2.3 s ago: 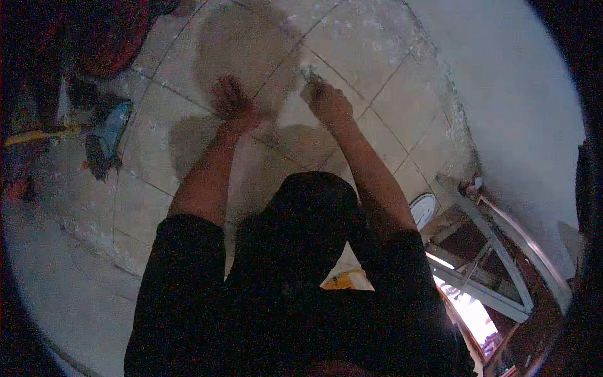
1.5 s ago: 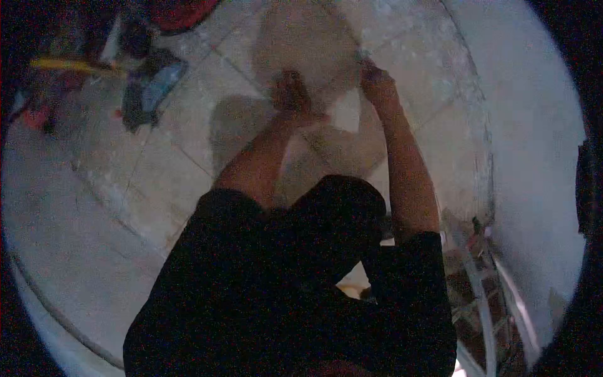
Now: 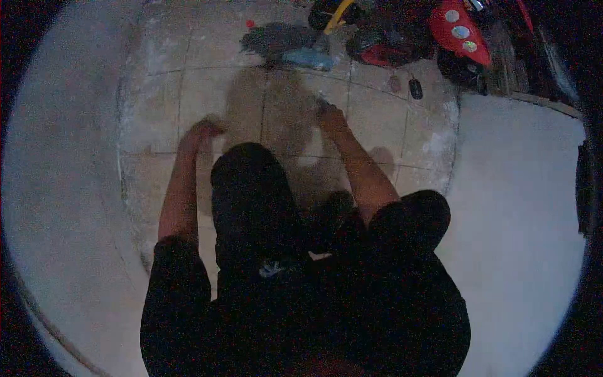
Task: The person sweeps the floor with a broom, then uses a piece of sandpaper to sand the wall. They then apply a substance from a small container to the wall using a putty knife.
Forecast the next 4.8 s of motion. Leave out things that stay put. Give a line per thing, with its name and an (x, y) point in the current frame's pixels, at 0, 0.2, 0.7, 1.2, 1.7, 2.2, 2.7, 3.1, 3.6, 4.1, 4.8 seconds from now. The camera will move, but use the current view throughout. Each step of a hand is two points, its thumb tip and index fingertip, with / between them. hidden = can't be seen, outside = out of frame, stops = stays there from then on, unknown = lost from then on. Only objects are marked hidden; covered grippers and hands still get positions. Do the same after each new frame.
paint-stained putty knife: (322, 104) (304, 129) (306, 140) (291, 98) (274, 51) (158, 145) (165, 206) (173, 245) (168, 242) (189, 237) (192, 252)
left hand: (222, 129)/(212, 119) (258, 95)/(246, 93) (276, 106)/(267, 93) (317, 123)/(309, 113) (267, 104)/(260, 97) (190, 151)/(187, 149) (180, 233)/(179, 234) (188, 280)/(187, 278) (177, 258)/(175, 256) (171, 267)/(171, 267) (267, 361)/(266, 341)
right hand: (318, 107)/(318, 97) (307, 135)/(306, 123) (302, 148)/(302, 136) (315, 117)/(315, 109) (286, 62)/(276, 51) (158, 137)/(148, 141) (180, 212)/(174, 210) (183, 247)/(177, 243) (182, 244)/(176, 236) (193, 247)/(189, 237) unknown

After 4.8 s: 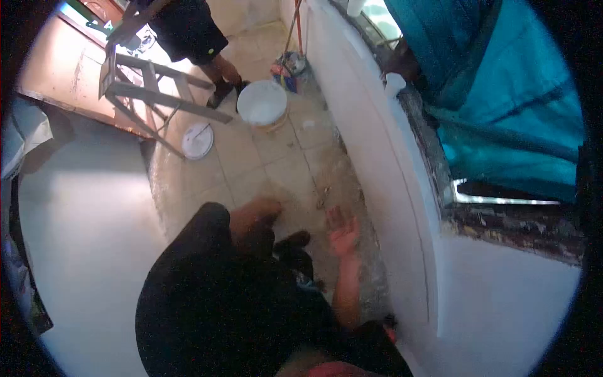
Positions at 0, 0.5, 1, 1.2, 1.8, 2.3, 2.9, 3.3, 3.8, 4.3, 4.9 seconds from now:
wooden-handled broom with multicolored bristles: (288, 42) (288, 42) (288, 42) (288, 42) (288, 42) (288, 42) (299, 41) (302, 37) (296, 40) (245, 89) (212, 232)
left hand: (285, 205)/(285, 206) (254, 216)/(257, 220) (229, 254)/(228, 256) (247, 210)/(246, 213) (244, 173)/(243, 177) (250, 152)/(252, 158) (283, 154)/(284, 162) (280, 144)/(281, 150) (274, 139)/(275, 146) (279, 190)/(282, 194) (317, 252)/(315, 254)
right hand: (356, 214)/(343, 202) (337, 262)/(338, 261) (356, 262)/(361, 257) (354, 222)/(358, 215) (325, 115)/(326, 117) (297, 19)/(296, 19) (298, 14)/(298, 14) (300, 13)/(300, 12) (310, 12)/(314, 11) (273, 57)/(274, 58) (205, 234)/(206, 230)

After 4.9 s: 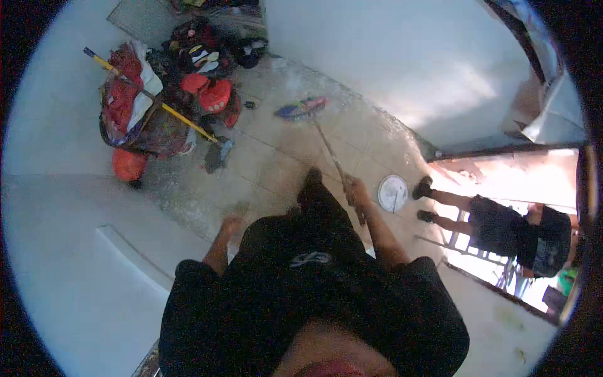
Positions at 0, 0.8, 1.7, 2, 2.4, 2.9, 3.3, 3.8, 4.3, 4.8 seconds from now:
wooden-handled broom with multicolored bristles: (332, 156) (301, 74) (291, 69) (295, 73) (325, 154) (315, 163) (304, 75) (319, 80) (354, 164) (361, 159)
left hand: (244, 222)/(243, 216) (235, 162)/(235, 163) (212, 110)/(215, 113) (198, 128)/(202, 128) (202, 123)/(206, 123) (245, 101)/(250, 101) (249, 84)/(254, 82) (241, 71)/(242, 71) (280, 63)/(279, 64) (327, 70)/(326, 71)
right hand: (342, 177)/(342, 177) (312, 78)/(310, 70) (293, 72)/(293, 66) (298, 77)/(301, 75) (315, 160)/(321, 159) (300, 173)/(309, 172) (307, 72)/(309, 71) (325, 82)/(331, 82) (349, 169)/(356, 167) (354, 164)/(357, 164)

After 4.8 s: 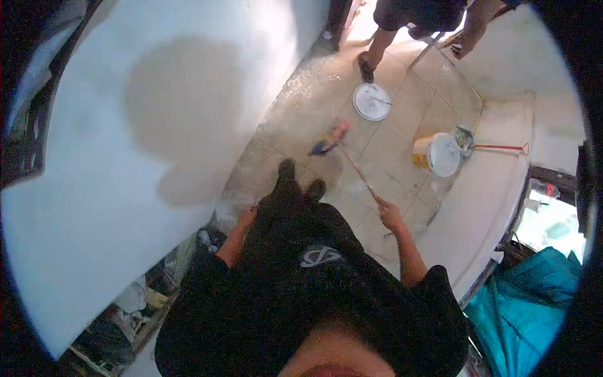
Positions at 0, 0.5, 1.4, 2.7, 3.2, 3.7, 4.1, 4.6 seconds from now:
wooden-handled broom with multicolored bristles: (359, 172) (305, 109) (345, 127) (350, 120) (354, 129) (395, 231) (350, 203) (410, 215)
left hand: (257, 205)/(255, 201) (249, 185)/(250, 186) (330, 131)/(341, 118) (339, 147)/(340, 144) (341, 149)/(344, 147) (385, 253)/(388, 251) (349, 215)/(350, 212) (415, 224)/(413, 222)
right hand: (378, 205)/(376, 197) (325, 125)/(322, 118) (350, 152)/(350, 150) (363, 144)/(360, 143) (359, 154)/(358, 149) (400, 262)/(400, 256) (361, 226)/(357, 218) (423, 235)/(421, 232)

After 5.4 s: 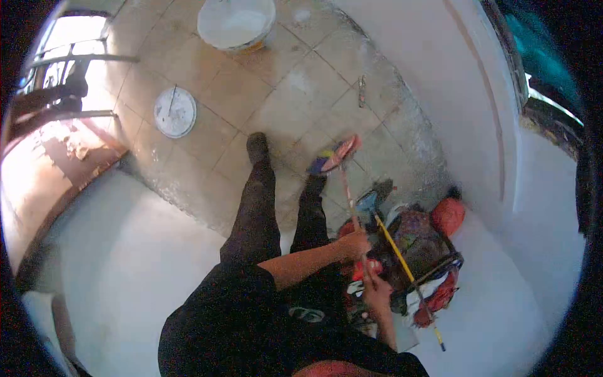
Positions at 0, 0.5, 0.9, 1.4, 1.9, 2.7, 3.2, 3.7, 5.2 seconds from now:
paint-stained putty knife: (361, 91) (361, 91) (361, 91) (361, 91) (361, 91) (362, 94) (380, 110) (444, 134) (437, 100)
wooden-handled broom with multicolored bristles: (351, 207) (308, 176) (321, 147) (342, 159) (382, 224) (430, 216) (446, 156) (435, 116) (408, 90)
left hand: (364, 249)/(362, 245) (301, 204)/(304, 199) (312, 175)/(315, 170) (327, 185)/(329, 182) (385, 154)/(381, 150) (361, 107)/(356, 102) (378, 119)/(375, 112) (438, 141)/(437, 131) (321, 58)/(322, 57)
right hand: (365, 272)/(367, 261) (305, 215)/(305, 207) (330, 190)/(331, 181) (359, 205)/(349, 199) (379, 272)/(376, 269) (424, 253)/(427, 248) (445, 174)/(444, 167) (449, 161)/(447, 152) (420, 100)/(415, 115)

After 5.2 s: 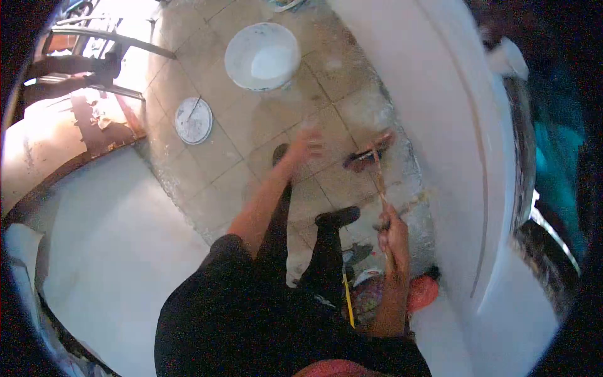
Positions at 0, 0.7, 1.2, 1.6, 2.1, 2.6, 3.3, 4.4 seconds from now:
paint-stained putty knife: (407, 207) (373, 167) (372, 186) (394, 248) (369, 291) (291, 237) (249, 151) (317, 178)
wooden-handled broom with multicolored bristles: (383, 188) (350, 152) (352, 169) (375, 211) (348, 252) (281, 204) (241, 118) (295, 148)
yellow bucket with white interior: (263, 57) (247, 69) (209, 153) (213, 193) stops
left hand: (310, 133)/(318, 128) (212, 96)/(228, 93) (195, 182)/(205, 180) (213, 219)/(218, 215) (269, 222)/(265, 208) (289, 205)/(287, 203) (252, 115)/(254, 118) (306, 153)/(304, 150)
right hand: (389, 203)/(381, 215) (367, 173)/(360, 187) (367, 190)/(363, 206) (373, 259)/(380, 256) (354, 298)/(357, 293) (280, 243)/(286, 246) (236, 159)/(242, 162) (304, 191)/(311, 192)

